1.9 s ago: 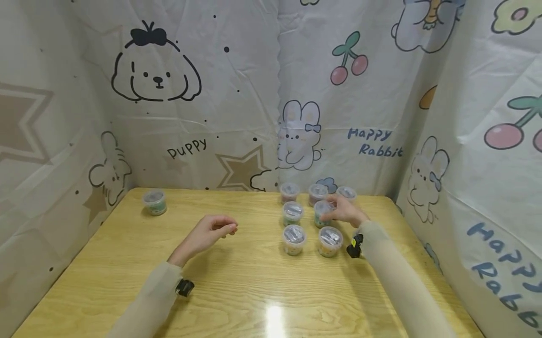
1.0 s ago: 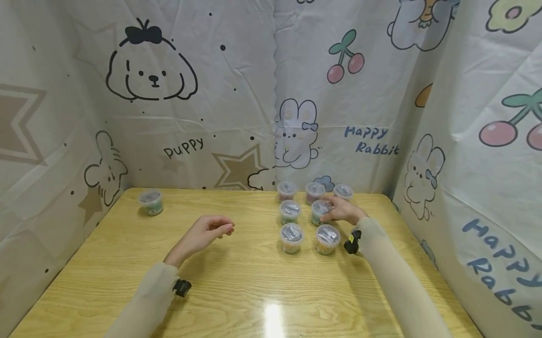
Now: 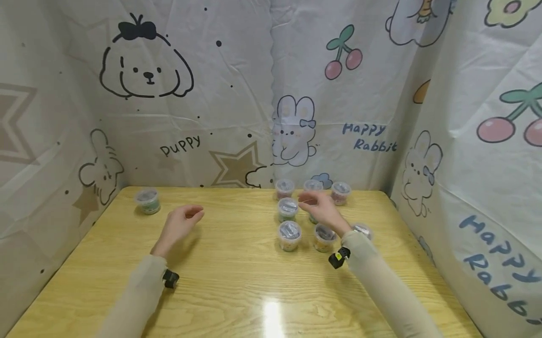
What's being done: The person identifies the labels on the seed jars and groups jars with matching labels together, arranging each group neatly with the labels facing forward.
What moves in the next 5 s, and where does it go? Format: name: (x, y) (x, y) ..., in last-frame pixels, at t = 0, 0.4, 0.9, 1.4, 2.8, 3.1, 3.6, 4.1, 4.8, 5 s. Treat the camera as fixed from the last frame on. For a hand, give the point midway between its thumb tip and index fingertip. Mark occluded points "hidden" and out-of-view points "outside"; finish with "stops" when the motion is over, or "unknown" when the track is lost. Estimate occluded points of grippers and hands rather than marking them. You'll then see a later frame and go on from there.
clear lidded seed jar with green label: (148, 201) (148, 201) (148, 201) (149, 199) (171, 197) (196, 199) (232, 210) (247, 216) (255, 216) (256, 217)
left hand: (206, 208) (180, 201) (155, 196) (153, 196) (179, 197) (202, 195) (236, 201) (253, 207) stops
right hand: (297, 199) (284, 205) (272, 212) (264, 217) (257, 220) (255, 220) (249, 210) (251, 209) (259, 206) (259, 206)

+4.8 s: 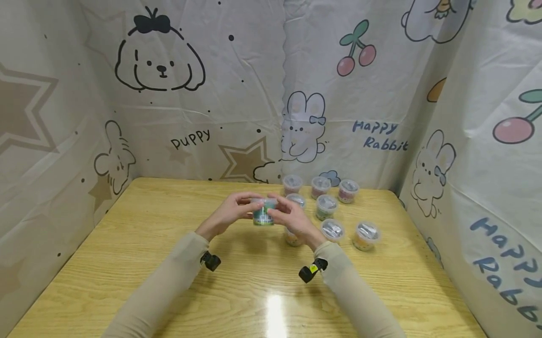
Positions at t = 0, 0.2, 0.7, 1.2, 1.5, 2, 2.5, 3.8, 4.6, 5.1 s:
clear lidded seed jar with green label: (263, 211) (264, 212) (266, 212) (268, 213) (268, 213) (271, 212) (270, 215) (324, 192) (350, 192) (356, 206)
left hand: (264, 201) (265, 202) (262, 199) (264, 200) (264, 203) (267, 204) (265, 203) (252, 213) (245, 214) (245, 215)
right hand: (267, 202) (267, 202) (267, 201) (266, 202) (266, 202) (268, 202) (266, 202) (321, 186) (348, 187) (351, 201)

